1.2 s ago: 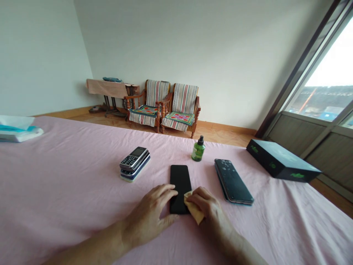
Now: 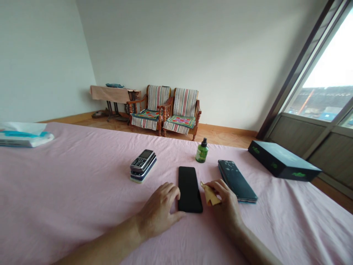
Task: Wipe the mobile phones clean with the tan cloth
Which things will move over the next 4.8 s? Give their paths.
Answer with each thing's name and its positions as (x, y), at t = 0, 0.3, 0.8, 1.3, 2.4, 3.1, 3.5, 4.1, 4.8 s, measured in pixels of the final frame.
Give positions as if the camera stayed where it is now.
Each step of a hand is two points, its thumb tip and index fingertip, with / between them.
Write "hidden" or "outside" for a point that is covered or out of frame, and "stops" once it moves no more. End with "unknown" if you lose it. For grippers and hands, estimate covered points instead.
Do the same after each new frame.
tan cloth: (210, 196) (205, 200) (206, 203) (205, 200) (193, 218) (190, 188) (186, 176) (189, 186) (186, 174)
dark blue smartphone: (190, 188) (189, 189) (190, 192) (190, 187) (184, 190) (186, 195) (186, 195) (187, 199) (187, 200)
left hand: (182, 214)/(180, 204) (183, 214)/(184, 197) (187, 221)/(184, 198) (193, 213)/(192, 194) (186, 216)/(183, 192) (184, 215)/(185, 194) (185, 216)/(185, 195) (185, 225)/(187, 197) (186, 227)/(186, 198)
right hand: (207, 188)/(203, 189) (203, 193)/(199, 195) (202, 197)/(199, 196) (204, 197)/(203, 193) (189, 212)/(183, 218) (190, 187)/(184, 189) (189, 174)/(183, 176) (188, 184)/(182, 187) (182, 171)/(181, 171)

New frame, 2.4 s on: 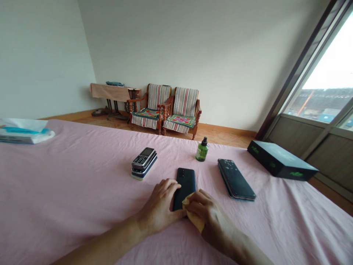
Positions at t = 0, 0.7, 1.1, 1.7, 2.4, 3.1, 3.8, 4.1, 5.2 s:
tan cloth: (194, 214) (190, 186) (187, 174) (189, 184) (186, 172) (182, 177) (188, 212) (193, 195) (194, 182)
dark blue smartphone: (185, 188) (186, 192) (187, 193) (187, 196) (188, 197) (188, 198) (186, 190) (187, 195) (188, 196)
left hand: (186, 213)/(184, 189) (185, 212)/(186, 192) (185, 212)/(186, 192) (186, 221)/(187, 194) (186, 223)/(187, 195) (187, 224)/(185, 194) (186, 223)/(184, 190) (184, 225)/(184, 190) (182, 224)/(184, 190)
right hand: (189, 208)/(184, 214) (191, 185)/(184, 186) (190, 172)/(183, 174) (189, 182)/(182, 184) (182, 169)/(181, 170) (181, 174)/(178, 177) (184, 210)/(178, 212) (193, 194)/(183, 190) (195, 182)/(185, 175)

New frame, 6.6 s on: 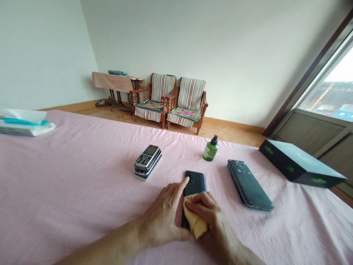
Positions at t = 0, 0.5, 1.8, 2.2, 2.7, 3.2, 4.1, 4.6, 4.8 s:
tan cloth: (195, 219) (225, 223) (213, 192) (205, 187) (211, 221) (196, 210) (206, 237) (199, 179) (198, 179)
left hand: (190, 240)/(189, 179) (192, 243)/(190, 184) (193, 238)/(194, 187) (192, 236)/(193, 187) (190, 237)/(193, 187) (189, 235)/(192, 183) (192, 243)/(192, 192) unknown
right hand: (190, 216)/(182, 210) (216, 213)/(208, 211) (209, 186)/(205, 186) (201, 184)/(200, 188) (207, 218)/(200, 220) (196, 207)/(186, 207) (196, 230)/(187, 226) (200, 178)/(191, 176) (200, 179)/(191, 177)

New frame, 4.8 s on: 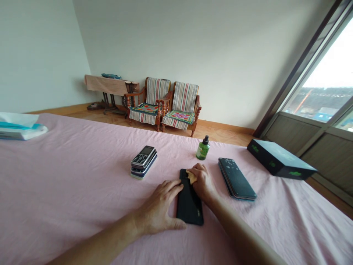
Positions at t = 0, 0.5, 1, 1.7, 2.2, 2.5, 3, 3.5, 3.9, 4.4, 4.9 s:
tan cloth: (191, 177) (186, 188) (186, 188) (195, 183) (204, 184) (205, 187) (206, 187) (199, 184) (195, 187) (197, 186) (251, 178)
dark blue smartphone: (190, 197) (189, 199) (189, 200) (190, 196) (189, 194) (189, 192) (189, 192) (182, 186) (176, 174) (178, 175) (181, 177)
left hand: (188, 232)/(186, 188) (185, 233)/(187, 194) (185, 231)/(188, 194) (185, 230)/(187, 192) (186, 226)/(187, 194) (183, 212)/(189, 197) (185, 225)/(187, 198) (182, 208)/(188, 189) (170, 184)/(172, 177) (172, 181)/(172, 180) (176, 182)/(173, 181)
right hand: (193, 177)/(185, 175) (185, 184)/(178, 182) (187, 185)/(179, 183) (197, 184)/(190, 182) (201, 183)/(199, 184) (201, 183)/(198, 183) (200, 181)/(199, 181) (196, 175)/(193, 175) (195, 177)/(194, 178) (196, 178)/(195, 177) (256, 172)/(253, 169)

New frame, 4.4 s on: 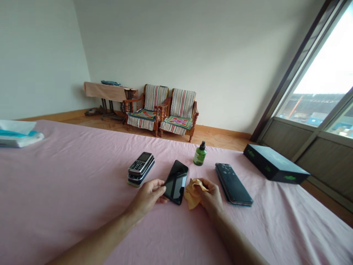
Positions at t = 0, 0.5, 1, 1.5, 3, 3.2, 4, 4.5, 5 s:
tan cloth: (194, 193) (247, 184) (257, 189) (256, 187) (251, 183) (251, 182) (247, 179) (255, 181) (255, 184)
dark blue smartphone: (176, 182) (179, 183) (225, 183) hidden (238, 183) (238, 183) (235, 183) (234, 182) (233, 180)
left hand: (170, 188)/(169, 187) (174, 189)/(171, 188) (221, 189)/(217, 190) unknown
right hand: (193, 185)/(192, 184) (251, 177)/(249, 174) (264, 183)/(259, 181) (261, 182)/(256, 179) (252, 181)/(246, 179) (252, 180)/(247, 178) (244, 174)/(243, 174) (258, 177)/(254, 173) (260, 183)/(254, 175)

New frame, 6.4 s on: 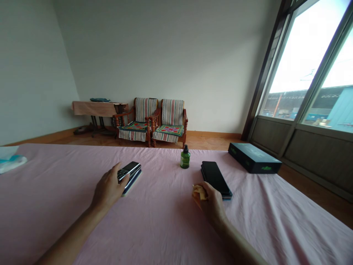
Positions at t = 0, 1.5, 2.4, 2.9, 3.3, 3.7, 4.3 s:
tan cloth: (200, 192) (195, 192) (175, 210) stops
right hand: (197, 192)/(194, 188) (192, 189)/(187, 185) (171, 205)/(166, 209) (171, 201)/(166, 206) (173, 201)/(164, 202) (173, 203)/(164, 204) (171, 206)/(163, 207)

